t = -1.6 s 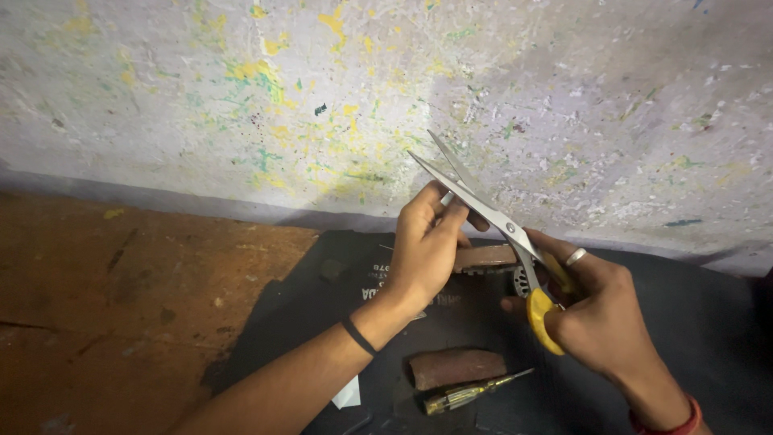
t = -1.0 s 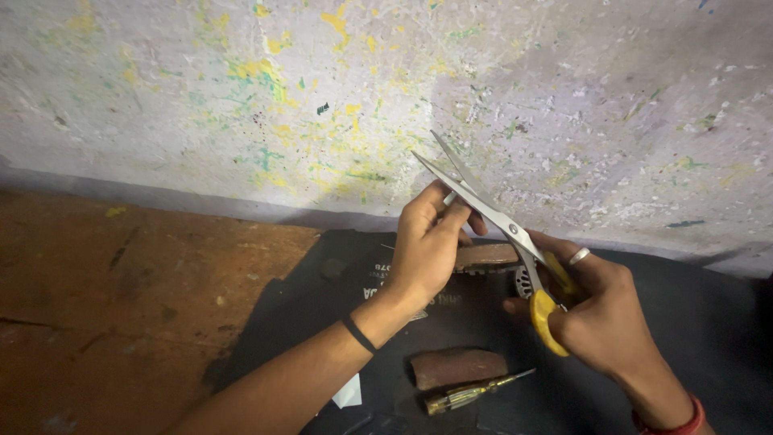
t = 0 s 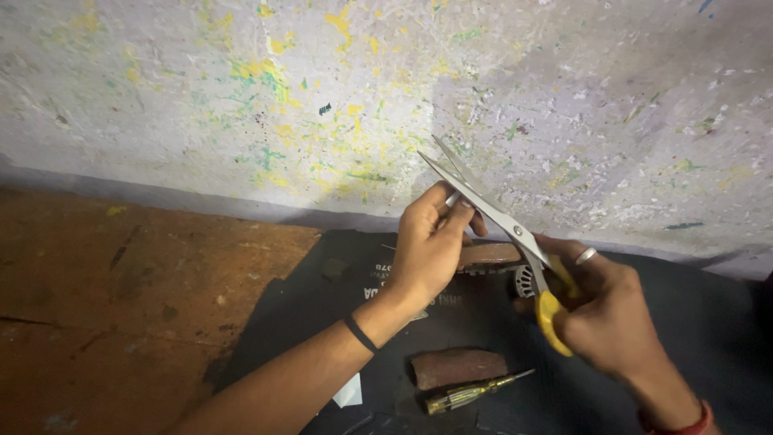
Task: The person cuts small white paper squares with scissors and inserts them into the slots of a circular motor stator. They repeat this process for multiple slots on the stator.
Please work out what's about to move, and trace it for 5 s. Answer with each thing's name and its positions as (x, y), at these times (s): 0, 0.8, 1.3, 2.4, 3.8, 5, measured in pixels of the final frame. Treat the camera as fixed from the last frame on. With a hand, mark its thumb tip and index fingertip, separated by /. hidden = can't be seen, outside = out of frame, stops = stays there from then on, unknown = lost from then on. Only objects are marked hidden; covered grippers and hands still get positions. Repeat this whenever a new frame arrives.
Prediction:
yellow-handled scissors: (524, 242) (528, 240) (608, 244) (616, 306) hidden hidden
small white paper square: (453, 199) (454, 198) (460, 194) (446, 187) (471, 190) (470, 192)
left hand: (472, 199)/(484, 201) (474, 198)/(485, 207) (456, 191)/(476, 185) (443, 186)/(449, 193) (468, 191)/(472, 216) (465, 200)/(469, 188)
right hand: (535, 301)/(531, 245) (556, 304)/(541, 244) (623, 296)/(616, 231) (634, 341)/(634, 329) (487, 218)/(478, 194) (478, 204)/(480, 187)

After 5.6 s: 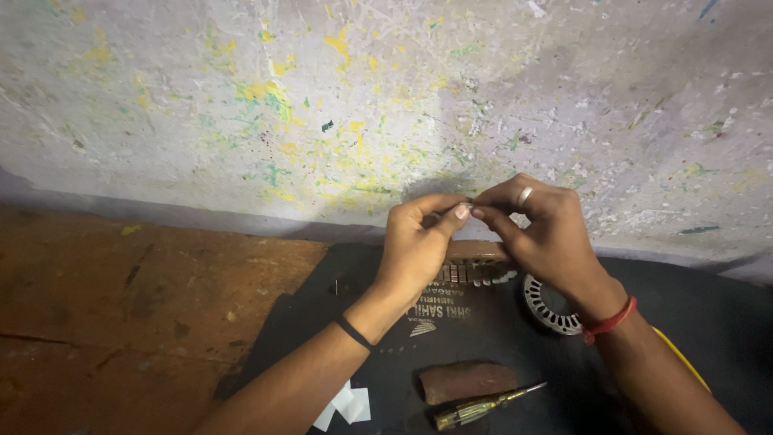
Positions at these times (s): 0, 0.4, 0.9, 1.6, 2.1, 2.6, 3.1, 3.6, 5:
small white paper square: (470, 205) (470, 201) hidden hidden (474, 280) stops
large rusty motor stator: (472, 261) (472, 261) (483, 241) (481, 240) (478, 241) (476, 240) stops
left hand: (467, 211)/(472, 201) (468, 210)/(471, 193) (482, 223)/(481, 225) (476, 221)/(475, 226) (475, 218)/(473, 228) (471, 215)/(468, 228) (471, 216)/(469, 228) (472, 216)/(469, 230) (475, 221)/(467, 237)
right hand: (478, 213)/(477, 201) (481, 208)/(482, 197) (543, 167)/(547, 161) (483, 294)/(486, 280) (480, 295)/(483, 282) (481, 292)/(483, 281) (475, 289)/(477, 279) (478, 297)/(484, 282) (478, 288)/(486, 279)

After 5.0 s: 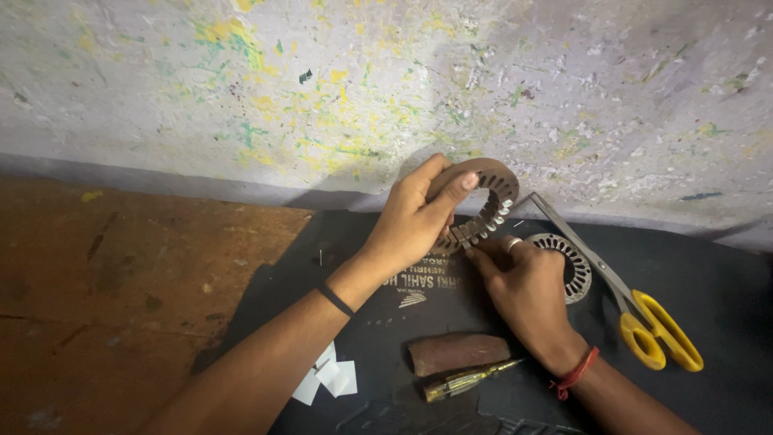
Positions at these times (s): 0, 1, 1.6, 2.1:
large rusty motor stator: (473, 204) (487, 202) (492, 193) (492, 194)
left hand: (473, 178)/(463, 197) (471, 200)/(471, 190) (468, 242)/(463, 173) (474, 239)/(462, 176)
right hand: (472, 253)/(481, 244) (536, 205)/(545, 177) (545, 198)/(547, 178) (544, 199)/(546, 179)

